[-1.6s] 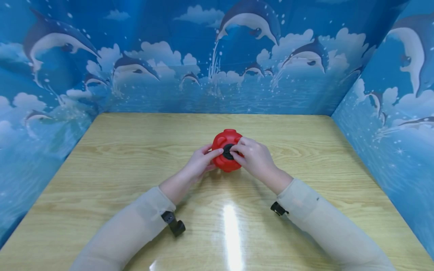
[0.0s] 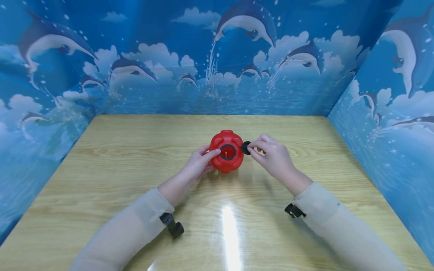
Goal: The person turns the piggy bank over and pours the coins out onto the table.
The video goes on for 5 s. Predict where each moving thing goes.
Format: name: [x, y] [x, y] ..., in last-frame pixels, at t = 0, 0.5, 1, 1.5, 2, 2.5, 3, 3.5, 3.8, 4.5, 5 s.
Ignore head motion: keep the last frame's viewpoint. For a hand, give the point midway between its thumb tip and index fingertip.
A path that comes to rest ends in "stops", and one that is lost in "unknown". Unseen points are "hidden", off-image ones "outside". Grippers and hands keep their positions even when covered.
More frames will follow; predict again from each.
black round plug: [247, 148] [258, 147] [268, 149] [271, 148] [274, 148] [275, 149] [278, 150] [280, 153] [280, 154] stops
right hand: [248, 150] [260, 149] [269, 150] [274, 149] [277, 149] [277, 149] [281, 151] [282, 154] stops

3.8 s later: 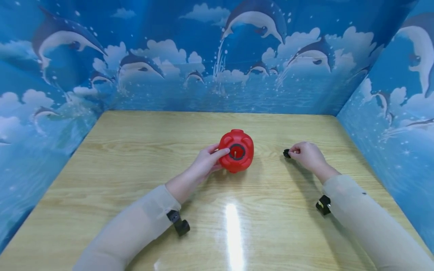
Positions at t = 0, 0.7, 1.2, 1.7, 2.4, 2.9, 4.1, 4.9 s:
right hand: [290, 154] [289, 155] [291, 156] [290, 156] [286, 154] [265, 150] [248, 148] [245, 147]

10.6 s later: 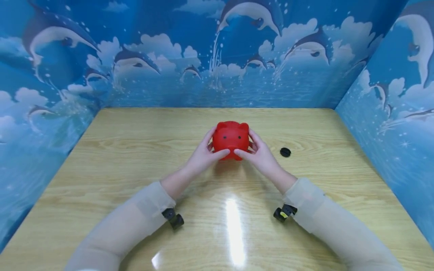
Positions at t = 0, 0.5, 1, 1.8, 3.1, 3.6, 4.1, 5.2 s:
red piggy bank: [231, 140] [230, 143] [232, 137] [228, 141] [230, 125] [228, 139] [230, 134] [232, 124]
left hand: [224, 136] [224, 134] [225, 130] [222, 131] [220, 124] [221, 130] [222, 127] [226, 116]
right hand: [240, 136] [237, 134] [238, 130] [235, 132] [239, 125] [236, 130] [238, 127] [240, 116]

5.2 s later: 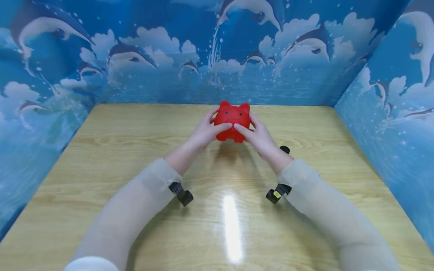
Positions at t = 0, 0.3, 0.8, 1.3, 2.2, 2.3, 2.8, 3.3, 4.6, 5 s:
red piggy bank: [232, 122] [232, 116] [230, 121] [230, 117] [230, 119] [230, 119] [229, 118] [229, 119] [231, 111] [230, 120]
right hand: [240, 114] [241, 110] [235, 112] [236, 112] [237, 113] [236, 112] [236, 112] [232, 111] [239, 106] [236, 113]

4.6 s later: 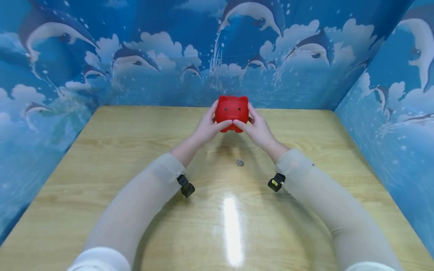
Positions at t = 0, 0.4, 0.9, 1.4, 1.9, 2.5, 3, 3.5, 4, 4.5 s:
red piggy bank: [232, 114] [231, 122] [232, 122] [232, 118] [232, 120] [232, 117] [233, 119] [231, 120] [231, 117] [230, 104]
silver coin: hidden hidden hidden [230, 141] [232, 161] stops

